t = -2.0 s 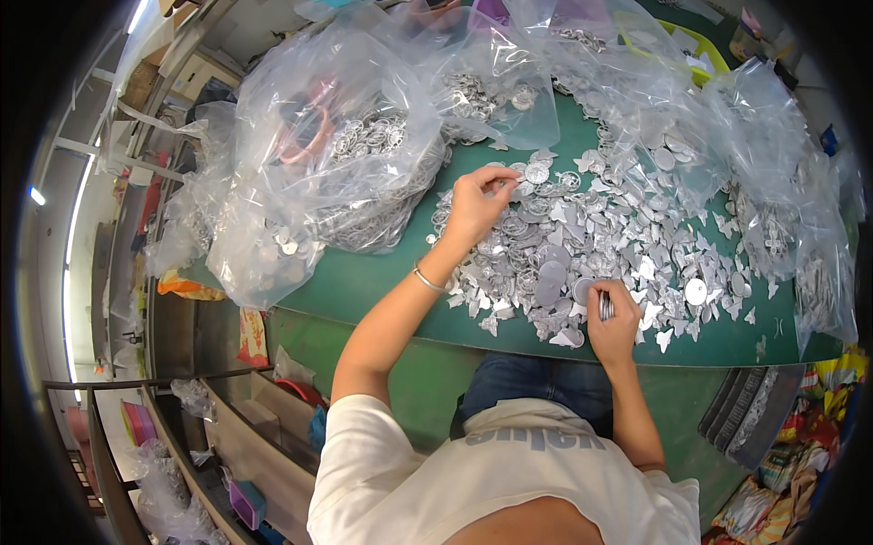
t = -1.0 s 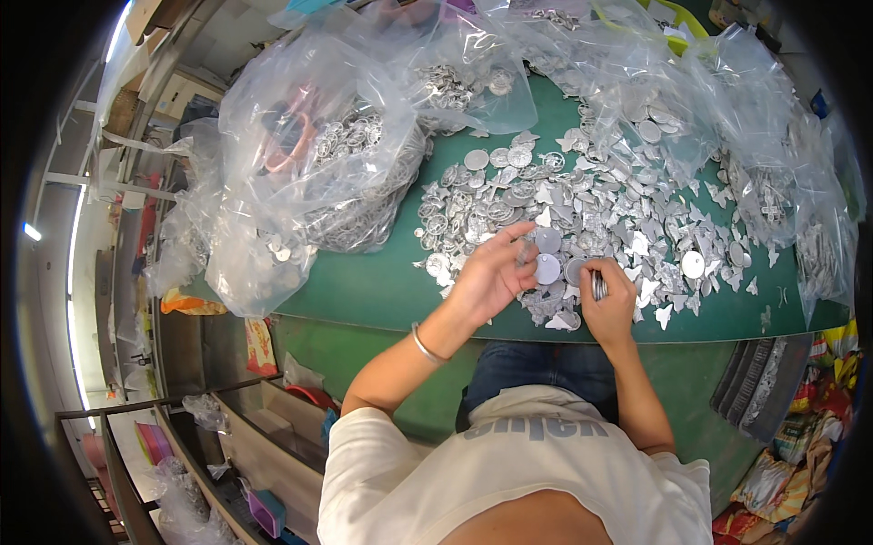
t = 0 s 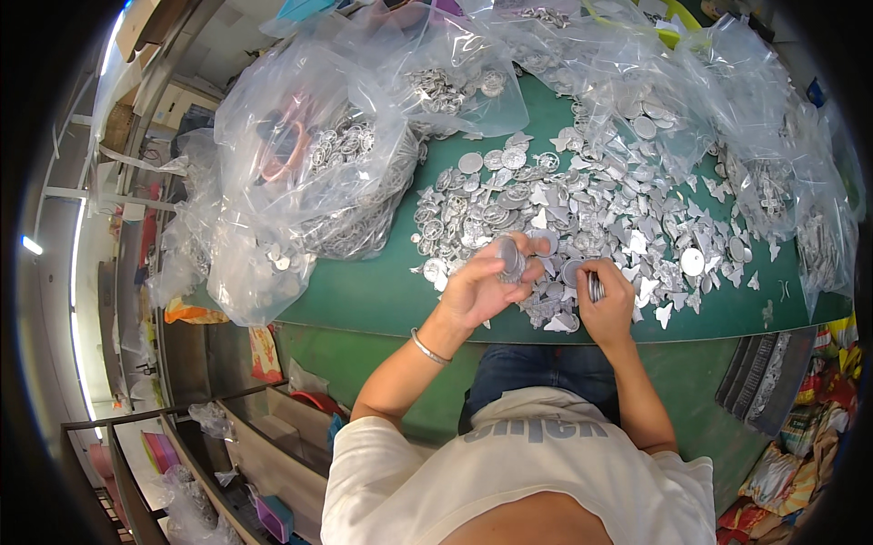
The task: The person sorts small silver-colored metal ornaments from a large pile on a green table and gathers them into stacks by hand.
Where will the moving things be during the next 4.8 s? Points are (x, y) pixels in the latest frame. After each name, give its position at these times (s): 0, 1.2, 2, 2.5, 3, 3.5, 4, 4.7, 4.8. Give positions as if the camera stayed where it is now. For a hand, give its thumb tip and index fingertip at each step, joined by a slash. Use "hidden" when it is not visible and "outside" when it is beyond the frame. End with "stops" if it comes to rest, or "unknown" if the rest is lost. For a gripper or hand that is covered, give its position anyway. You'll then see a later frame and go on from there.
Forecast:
stack of plain silver discs: (595, 286) (593, 286) (617, 277) (501, 219) (644, 228) (643, 270) (585, 273) (718, 331) (718, 336)
stack of embossed silver medallions: (509, 259) (482, 218) (492, 221) (451, 285) (478, 266) (508, 244) (509, 273) (583, 261) (594, 259)
left hand: (499, 263)/(522, 247) (484, 208)/(496, 193) (496, 204)/(499, 210) (450, 264)/(464, 243) (552, 225)/(543, 207) (515, 231)/(517, 216) (504, 250)/(519, 242) (652, 292)/(660, 272) (677, 283)/(677, 253)
right hand: (583, 273)/(585, 271) (581, 274)/(583, 273) (621, 241)/(599, 246) (499, 228)/(503, 206) (647, 199)/(641, 180) (623, 270)/(623, 253) (573, 276)/(584, 258) (732, 309)/(731, 301) (735, 315)/(733, 306)

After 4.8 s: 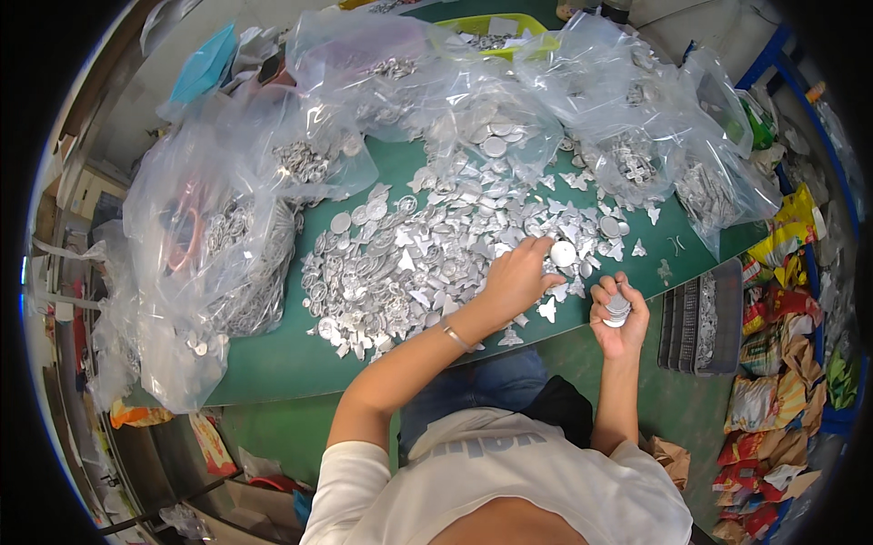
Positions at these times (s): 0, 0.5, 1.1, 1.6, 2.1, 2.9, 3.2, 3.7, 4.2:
stack of plain silver discs: (615, 309) (618, 312) (609, 309) (604, 307) (606, 299) stops
stack of embossed silver medallions: (461, 281) (509, 258) (437, 280) hidden hidden (323, 228) (331, 225) (347, 220) (382, 278)
left hand: (557, 277)/(550, 250) (507, 231)/(542, 249) (436, 244)/(451, 244) (391, 223)/(388, 205) (373, 217)/(369, 204) (334, 221)/(334, 210) (368, 224)/(358, 207) (338, 199)/(352, 187) (388, 244)/(392, 250)
right hand: (626, 285)/(622, 278) (628, 289)/(620, 282) (618, 287)/(611, 279) (612, 285)/(603, 276) (614, 275)/(604, 268) stops

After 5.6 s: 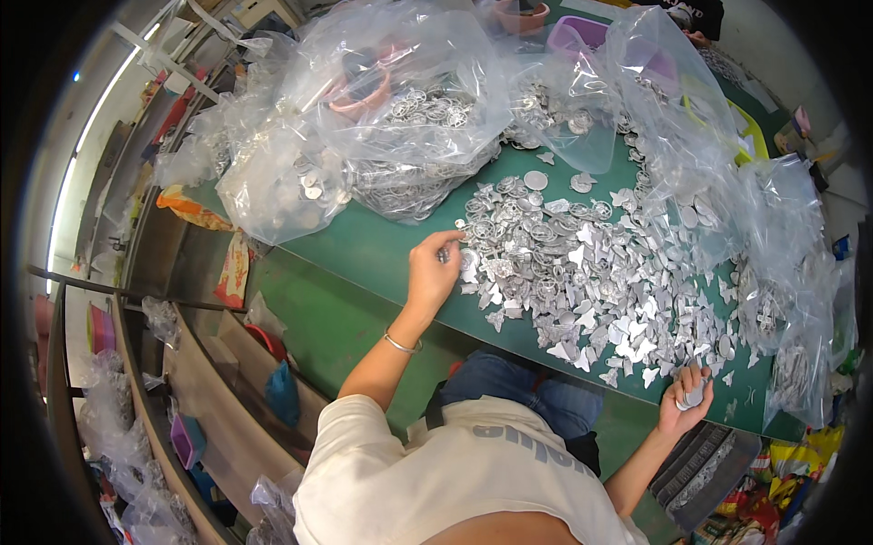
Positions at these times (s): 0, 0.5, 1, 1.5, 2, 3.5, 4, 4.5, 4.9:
stack of plain silver discs: (692, 395) (678, 373) (657, 378) (610, 375) (582, 352) (686, 206) (686, 206) (686, 206) hidden
stack of embossed silver medallions: (443, 255) (434, 284) (445, 286) (433, 289) (443, 290) (438, 289) (439, 291) (441, 292) (446, 292)
clear plastic bag of plain discs: (696, 200) (696, 200) (696, 200) (696, 200) (696, 200) (704, 199) (720, 193) (691, 191) (691, 191)
left hand: (456, 243)/(460, 236) (420, 251)/(447, 249) (427, 261)/(445, 247) (417, 265)/(431, 259) (427, 268)/(443, 269) (443, 270)/(455, 274) (447, 269)/(458, 272) (452, 270)/(459, 274) (457, 274)/(462, 275)
right hand: (711, 382)/(707, 372) (694, 368)/(689, 348) (646, 370)/(661, 341) (620, 352)/(622, 341) (590, 330)/(591, 323) (702, 241)/(729, 220) (769, 227)/(768, 233) (663, 252)/(672, 232) (568, 278)/(581, 268)

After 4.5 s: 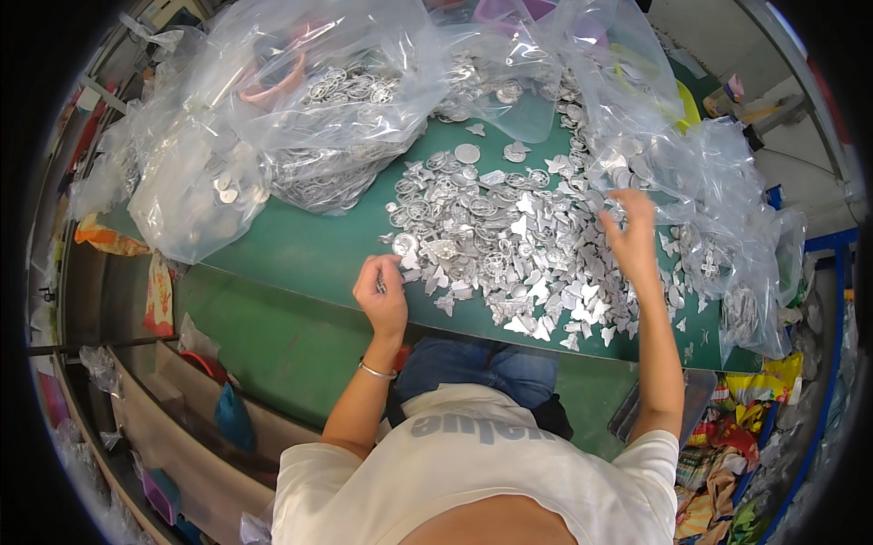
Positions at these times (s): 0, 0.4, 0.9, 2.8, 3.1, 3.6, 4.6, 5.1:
stack of embossed silver medallions: (381, 285) (386, 283) (390, 285) (397, 278) (396, 282) (397, 284) (447, 298) (435, 306)
left hand: (388, 259)/(397, 263) (394, 263)/(400, 263) (398, 266)/(403, 264) (404, 260)/(403, 260) (404, 262)/(402, 261) (405, 264)/(404, 262) (434, 270)/(468, 256) (428, 280)/(458, 267)
right hand: (606, 215)/(614, 195) (511, 250)/(523, 239) (454, 266)/(457, 250) (494, 225)/(491, 209) (469, 231)/(470, 216) (514, 247)/(512, 229) (490, 277)/(488, 265) (483, 266)/(488, 251)

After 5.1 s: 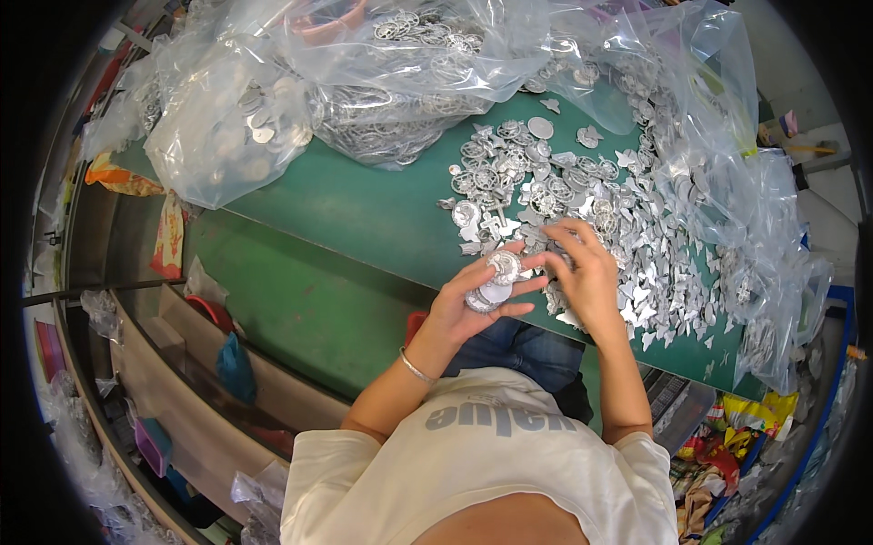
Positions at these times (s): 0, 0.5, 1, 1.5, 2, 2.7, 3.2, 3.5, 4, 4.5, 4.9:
stack of embossed silver medallions: (491, 286) (487, 300) (493, 302) (480, 298) (457, 256) (426, 199) (491, 267) (511, 288) (501, 298) (500, 294) (492, 298)
left hand: (490, 258)/(520, 248) (496, 270)/(511, 253) (504, 275)/(522, 264) (492, 269)/(503, 252) (463, 225)/(457, 200) (449, 196)/(440, 192) (499, 234)/(514, 221) (522, 258)/(534, 250) (510, 266)/(516, 246) (503, 267)/(507, 245) (496, 267)/(500, 249)
right hand: (546, 251)/(553, 236) (527, 244)/(538, 236) (534, 208)/(546, 191) (609, 229)/(602, 221) (649, 271)/(637, 266) (705, 323)/(709, 320) (699, 314)/(705, 311) (712, 309)/(703, 306) (707, 206)/(707, 207) (624, 201)/(623, 190) (640, 219)/(630, 205)

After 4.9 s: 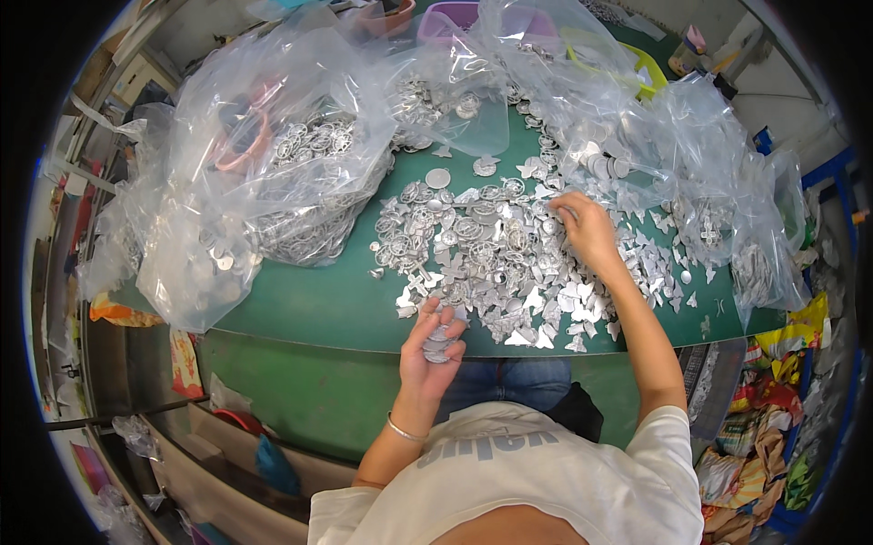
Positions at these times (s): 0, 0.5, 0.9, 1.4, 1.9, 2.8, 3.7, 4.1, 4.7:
stack of embossed silver medallions: (436, 345) (428, 343) (426, 344) (424, 341) (426, 346) (441, 351) (450, 364) stops
round rimmed silver disc: hidden hidden hidden (542, 241) (553, 235) (557, 258) stops
small silver ornaments: hidden hidden hidden hidden (569, 257) (611, 266) (639, 290) (650, 300) (687, 317)
left hand: (431, 318)/(431, 300) (420, 318)/(422, 301) (417, 318)/(419, 302) (414, 319)/(418, 302) (416, 321)/(419, 305) (435, 326)/(443, 308) (454, 337)/(449, 337) (457, 339)/(452, 339) (459, 334)/(457, 332)
right hand: (565, 217)/(549, 209) (546, 223)/(547, 219) (518, 217)/(529, 211) (543, 250)/(547, 229) (559, 222)/(550, 232) (606, 247)/(591, 242) (609, 298)/(615, 288) (638, 293)/(643, 279) (686, 326)/(688, 289)

